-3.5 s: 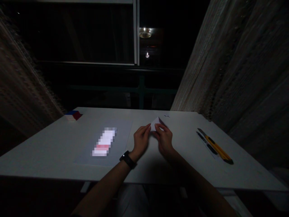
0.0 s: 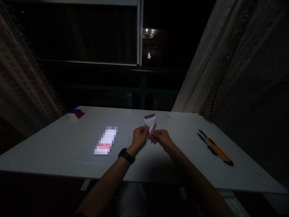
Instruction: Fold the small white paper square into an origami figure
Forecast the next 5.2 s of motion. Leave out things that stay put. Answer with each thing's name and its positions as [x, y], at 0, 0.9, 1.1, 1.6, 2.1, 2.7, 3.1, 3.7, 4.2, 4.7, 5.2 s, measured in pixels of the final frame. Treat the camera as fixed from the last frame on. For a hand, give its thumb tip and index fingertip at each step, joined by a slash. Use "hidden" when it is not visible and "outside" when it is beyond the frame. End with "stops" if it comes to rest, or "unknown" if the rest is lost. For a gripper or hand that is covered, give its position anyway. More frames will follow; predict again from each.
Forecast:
folded white origami paper: [150, 123] [151, 122] [151, 122] [157, 130] [159, 125] [159, 125] [160, 124] [156, 121] stops
left hand: [149, 128]/[149, 133] [149, 128]/[150, 131] [149, 128]/[150, 131] [153, 132]/[153, 136] [155, 134]/[155, 132] [156, 133]/[154, 132] [151, 129]/[152, 124] stops
right hand: [152, 132]/[150, 135] [149, 133]/[150, 136] [149, 133]/[150, 136] [155, 129]/[157, 126] [157, 126]/[160, 127] [156, 126]/[159, 125] [157, 124]/[161, 124] [151, 121]/[156, 124] stops

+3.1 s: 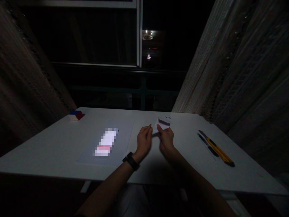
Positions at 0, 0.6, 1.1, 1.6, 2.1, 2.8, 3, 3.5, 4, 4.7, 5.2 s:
folded white origami paper: [161, 125] [157, 122] [156, 122] [156, 122] [156, 122] [154, 126] [154, 126] [155, 126] [157, 126] [157, 126] [154, 124]
left hand: [152, 130]/[153, 125] [149, 129]/[150, 123] [148, 129]/[150, 124] [150, 130]/[151, 123] [150, 131]/[151, 124] [154, 133]/[155, 137] [155, 134]/[155, 138] [157, 137]/[154, 142] [158, 136]/[153, 141] [153, 131]/[152, 134] [152, 131]/[151, 134]
right hand: [158, 126]/[161, 125] [152, 123]/[156, 126] [152, 123]/[156, 123] [152, 123]/[156, 124] [152, 123]/[156, 123] [151, 127]/[155, 126] [152, 128]/[155, 125] [153, 128]/[157, 124] [154, 127]/[158, 122] [154, 126]/[158, 122] [151, 129]/[156, 125]

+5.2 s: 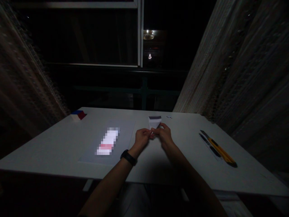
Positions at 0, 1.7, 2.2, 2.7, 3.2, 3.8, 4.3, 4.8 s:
folded white origami paper: [154, 124] [152, 126] [147, 126] [144, 126] [144, 125] [153, 127] stops
left hand: [153, 130]/[152, 133] [151, 129]/[150, 131] [146, 129]/[145, 130] [143, 127]/[142, 130] [142, 126]/[141, 129] [157, 136]/[152, 131] [158, 137]/[155, 132] [156, 136]/[151, 132]
right hand: [152, 129]/[157, 125] [151, 129]/[155, 133] [147, 132]/[149, 137] [144, 133]/[146, 140] [144, 135]/[146, 140] [154, 127]/[158, 132] [159, 127]/[162, 128] [156, 127]/[160, 131]

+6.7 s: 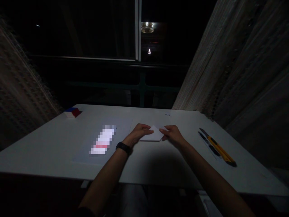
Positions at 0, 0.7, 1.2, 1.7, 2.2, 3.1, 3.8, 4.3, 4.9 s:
folded white origami paper: [153, 134] [152, 137] [152, 139] [152, 142] [152, 141] [155, 138] [153, 131] [155, 138] [158, 138]
left hand: [154, 132]/[153, 130] [151, 134]/[153, 131] [154, 135]/[154, 132] [157, 139]/[154, 137] [156, 139]/[154, 138] [158, 134]/[158, 129] [153, 128]/[154, 131] [158, 133]/[160, 137] [154, 128]/[152, 134]
right hand: [160, 130]/[159, 132] [166, 137]/[162, 135] [161, 136]/[160, 133] [158, 135]/[159, 136] [162, 129]/[162, 133] [160, 132]/[160, 133] [163, 129]/[160, 130] [162, 132]/[162, 133] [161, 134]/[158, 134]

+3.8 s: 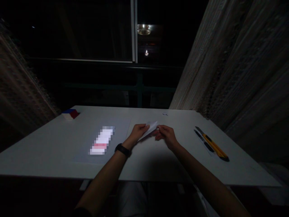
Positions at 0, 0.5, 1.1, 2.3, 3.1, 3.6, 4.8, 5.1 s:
folded white origami paper: [149, 130] [152, 136] [154, 136] [158, 135] [159, 138] [162, 139] [146, 134] [148, 134]
left hand: [150, 126]/[151, 130] [154, 131]/[156, 135] [150, 127]/[149, 132] [152, 129]/[154, 131] [150, 130]/[149, 133] [149, 133]/[152, 130] [148, 124]/[146, 125] [149, 125]/[146, 126]
right hand: [159, 127]/[156, 128] [158, 130]/[158, 131] [157, 132]/[155, 132] [163, 133]/[162, 131] [161, 135]/[162, 135] [163, 135]/[159, 130] [151, 136]/[149, 132] [155, 132]/[154, 128]

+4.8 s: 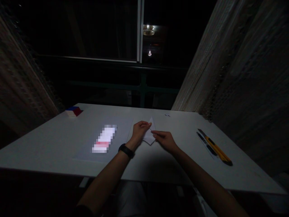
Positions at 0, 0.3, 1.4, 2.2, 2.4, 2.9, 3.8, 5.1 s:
folded white origami paper: [149, 134] [151, 134] [153, 138] [154, 142] [155, 140] [154, 139] [156, 139] [156, 137]
left hand: [151, 124]/[149, 125] [152, 125]/[149, 126] [156, 129]/[156, 128] [156, 135]/[158, 133] [156, 134]/[159, 132] [156, 132]/[157, 130] stops
right hand: [154, 136]/[152, 132] [158, 133]/[157, 129] [160, 130]/[157, 126] [160, 132]/[162, 131] [160, 130]/[162, 131] [160, 128]/[161, 126] [163, 127]/[163, 130] [164, 126]/[162, 127]

